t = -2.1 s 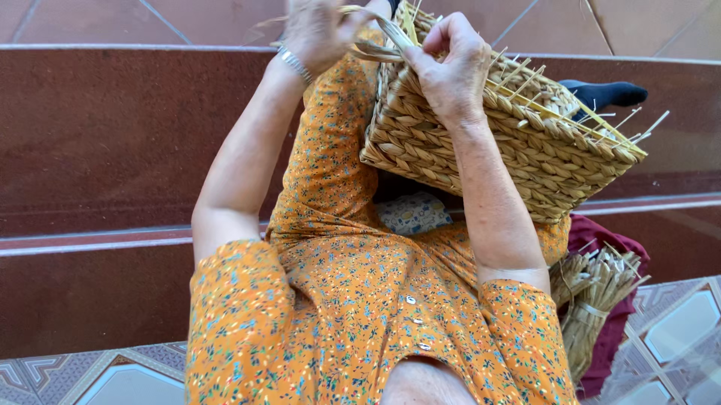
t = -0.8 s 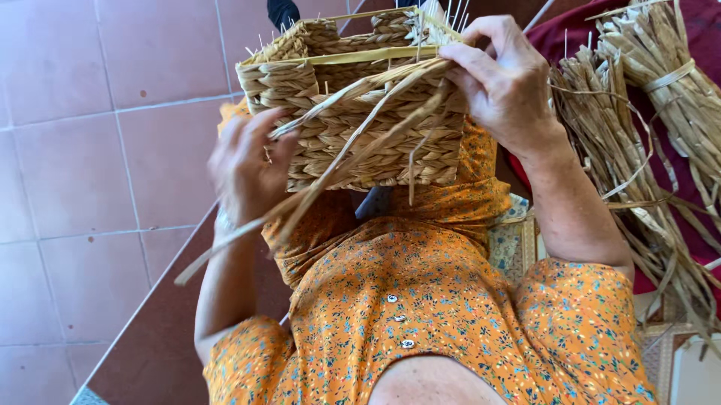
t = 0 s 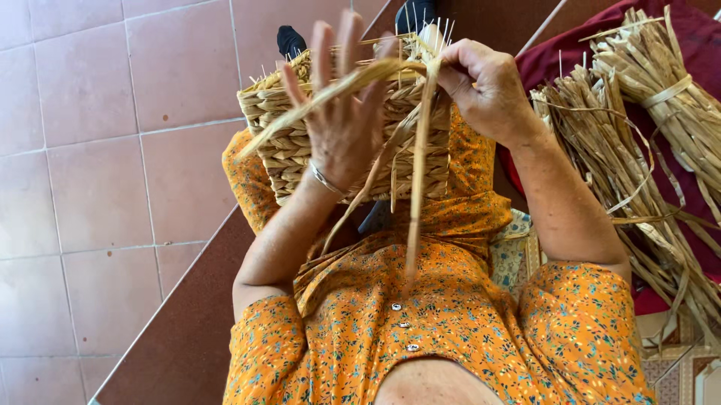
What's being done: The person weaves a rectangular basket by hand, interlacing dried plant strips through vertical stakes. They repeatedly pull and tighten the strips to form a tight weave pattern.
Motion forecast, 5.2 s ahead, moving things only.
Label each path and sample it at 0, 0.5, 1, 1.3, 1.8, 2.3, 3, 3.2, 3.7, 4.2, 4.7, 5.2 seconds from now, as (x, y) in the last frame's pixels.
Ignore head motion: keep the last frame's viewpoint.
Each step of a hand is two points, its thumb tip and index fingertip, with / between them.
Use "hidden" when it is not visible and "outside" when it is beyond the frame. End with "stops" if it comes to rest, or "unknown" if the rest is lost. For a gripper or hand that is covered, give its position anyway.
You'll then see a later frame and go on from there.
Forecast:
woven rectangular basket: (355, 118) (342, 120) (347, 122) (348, 122) (336, 114) (344, 124) (348, 116) (347, 117) (346, 108) (365, 115) stops
dried plant weaving strips: (377, 96) (374, 87) (358, 133) (365, 124) (347, 127) (373, 66) (365, 115) (368, 108) (351, 118) (337, 128) (333, 93) (355, 121)
left hand: (369, 88)/(381, 42) (410, 96)/(412, 92) (396, 111)/(385, 73) (360, 135)/(367, 118) (415, 161)/(434, 126) (398, 60)/(400, 24) (348, 99)/(344, 60) (345, 106)/(349, 88) (347, 159)/(341, 128) (290, 153)/(290, 126) (225, 105)/(225, 84) (331, 58)/(323, 42)
right hand: (436, 71)/(436, 70) (436, 61)/(441, 57) (436, 93)/(425, 86) (430, 68)/(434, 75) (417, 63)/(413, 61) (426, 83)/(423, 72) (411, 84)/(418, 83) (410, 60)/(425, 67) (411, 41)/(401, 44) (413, 105)/(416, 98) (412, 109)/(430, 103) (413, 124)/(422, 123)

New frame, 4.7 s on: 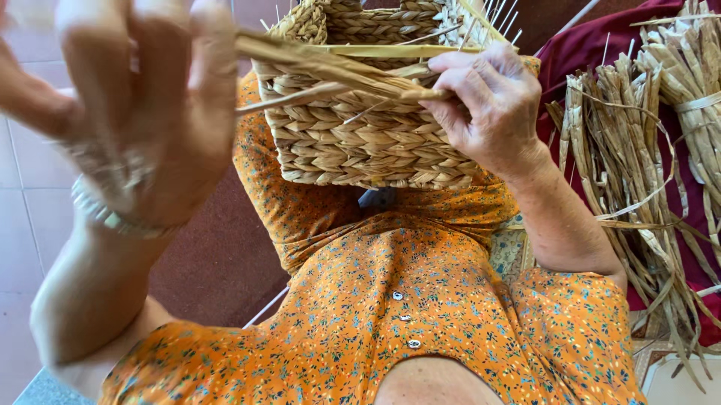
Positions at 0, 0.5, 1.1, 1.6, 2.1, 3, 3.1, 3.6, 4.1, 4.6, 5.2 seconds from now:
woven rectangular basket: (377, 96) (373, 97) (364, 93) (370, 96) (368, 107) (371, 107) (368, 107) (358, 103) (360, 100) (366, 93) (370, 80)
dried plant weaving strips: (344, 77) (367, 108) (405, 106) (396, 112) (413, 122) (353, 62) (341, 55) (329, 51) (352, 74) (372, 80) (395, 101)
left hand: (229, 86)/(228, 63) (343, 38)/(335, 19) (399, 115)/(411, 86) (395, 45)/(405, 37) (421, 90)/(433, 86) (297, 67)/(285, 62) (282, 66)/(271, 61) (345, 35)/(344, 21) (355, 71)/(341, 80) (348, 68)/(345, 43) (384, 160)/(398, 123)
right hand: (427, 97)/(447, 90) (427, 113)/(438, 112) (426, 125)/(425, 113) (402, 128)/(437, 124) (411, 137)/(450, 131) (509, 81)/(526, 79) (552, 60)/(570, 60) (477, 73)/(482, 51) (485, 71)/(493, 53) (486, 68)/(496, 38) (446, 116)/(424, 120)

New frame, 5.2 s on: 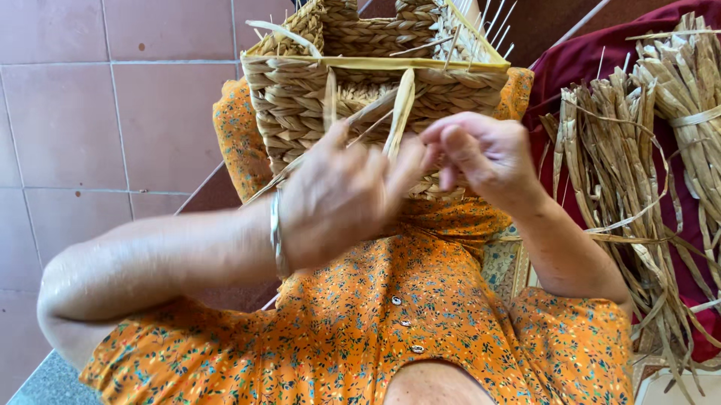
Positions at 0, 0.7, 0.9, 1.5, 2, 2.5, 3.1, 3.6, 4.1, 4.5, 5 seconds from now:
woven rectangular basket: (374, 96) (385, 94) (376, 93) (368, 92) (365, 80) (370, 85) (365, 92) (356, 95) stops
dried plant weaving strips: (399, 118) (475, 80) (469, 68) (463, 70) (442, 95) (424, 123) (414, 127) (434, 159) (436, 145) (435, 140) (428, 145)
left hand: (385, 179)/(401, 142) (403, 163)/(390, 128) (409, 105)/(383, 79) (372, 67)/(364, 63) (391, 39)/(374, 26) (389, 69)/(425, 45) (432, 56)/(443, 30) (425, 43)/(443, 19) (440, 61)/(440, 39) (440, 63)/(442, 62) (431, 78)/(429, 83)
right hand: (450, 136)/(427, 137) (492, 90)/(508, 81) (495, 70)/(526, 71) (491, 76)/(513, 78) (457, 131)/(483, 135) (419, 168)/(446, 166) (415, 177)/(441, 163) (450, 81)/(475, 30) (438, 58)/(460, 46) (442, 105)/(456, 106) (440, 113)/(452, 118)

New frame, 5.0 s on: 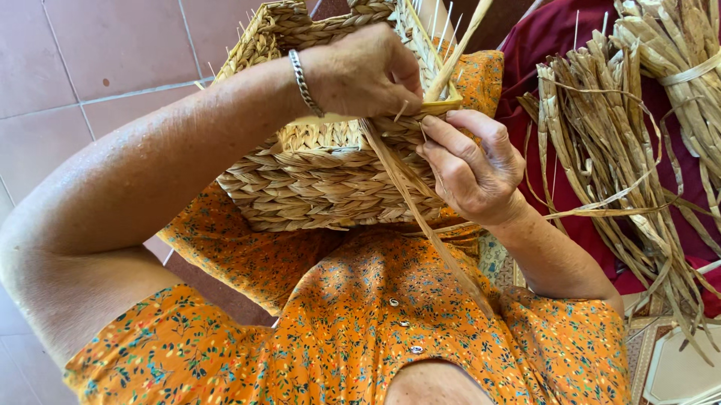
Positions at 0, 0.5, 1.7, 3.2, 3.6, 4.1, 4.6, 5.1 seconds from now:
woven rectangular basket: (332, 126) (335, 124) (348, 108) (348, 101) (350, 101) (353, 95) (358, 97) (349, 99)
dried plant weaving strips: (411, 169) (405, 179) (441, 138) (440, 121) (443, 140) (438, 125) (441, 142) (437, 138)
left hand: (409, 103)/(407, 106) (442, 54)/(413, 107) (408, 88)/(404, 82) (403, 98)/(428, 69) (430, 60)/(420, 67) (429, 51)/(426, 54) (426, 56)/(423, 63) (423, 61)/(436, 42)
right hand: (420, 139)/(431, 145) (426, 150)/(438, 132) (450, 94)/(451, 75) (442, 63)/(474, 59) (425, 109)/(443, 93) (439, 103)/(470, 99) (496, 118)/(485, 120) (469, 62)/(472, 57)

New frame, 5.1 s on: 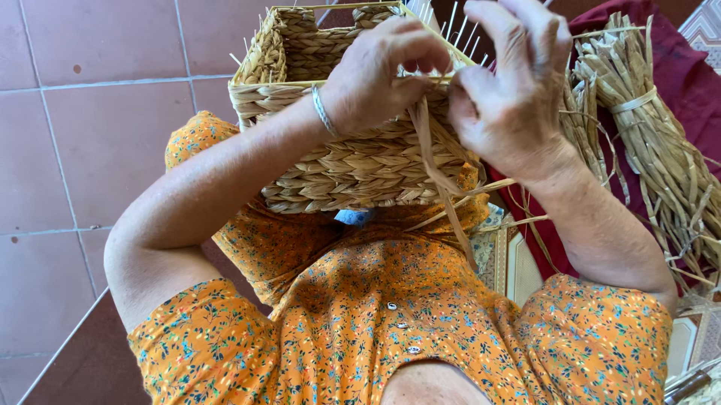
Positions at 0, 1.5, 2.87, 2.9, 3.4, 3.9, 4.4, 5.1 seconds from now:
woven rectangular basket: (355, 113) (356, 125) (353, 115) (354, 115) (347, 128) (341, 136) (343, 132) (348, 130)
dried plant weaving strips: (437, 152) (428, 126) (464, 105) (464, 106) (445, 138) (441, 151) (456, 144) (468, 143)
left hand: (426, 81)/(439, 64) (429, 73)/(417, 82) (432, 112)/(434, 92) (430, 117)/(431, 101) (433, 103)/(413, 89) (429, 100)/(413, 91) (411, 132)/(444, 101) (422, 145)/(432, 132)
right hand: (468, 84)/(472, 80) (424, 158)/(444, 144) (462, 102)/(489, 95) (460, 100)/(489, 96) (454, 134)/(472, 152) (447, 143)/(473, 163) (469, 150)/(484, 146) (457, 121)/(488, 121)

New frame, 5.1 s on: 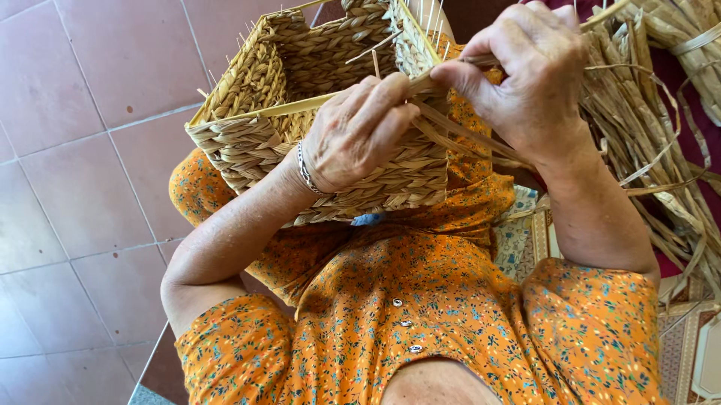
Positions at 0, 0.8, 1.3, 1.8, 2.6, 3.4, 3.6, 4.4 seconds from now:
dried plant weaving strips: (456, 107) (460, 116) (474, 119) (437, 116) (433, 111) (442, 163) (445, 167) (411, 152)
left hand: (404, 117)/(408, 102) (416, 69)/(413, 69) (411, 92)/(408, 83) (416, 93)/(419, 83) (394, 88)/(425, 65) (410, 105)/(427, 98) (411, 112)/(419, 104) (412, 106)/(410, 113)
right hand: (442, 83)/(482, 75) (490, 161)/(497, 130) (508, 102)/(512, 92) (424, 111)/(432, 98) (412, 128)/(431, 82) (416, 123)/(428, 104) (420, 137)/(431, 105) (430, 98)/(433, 87)

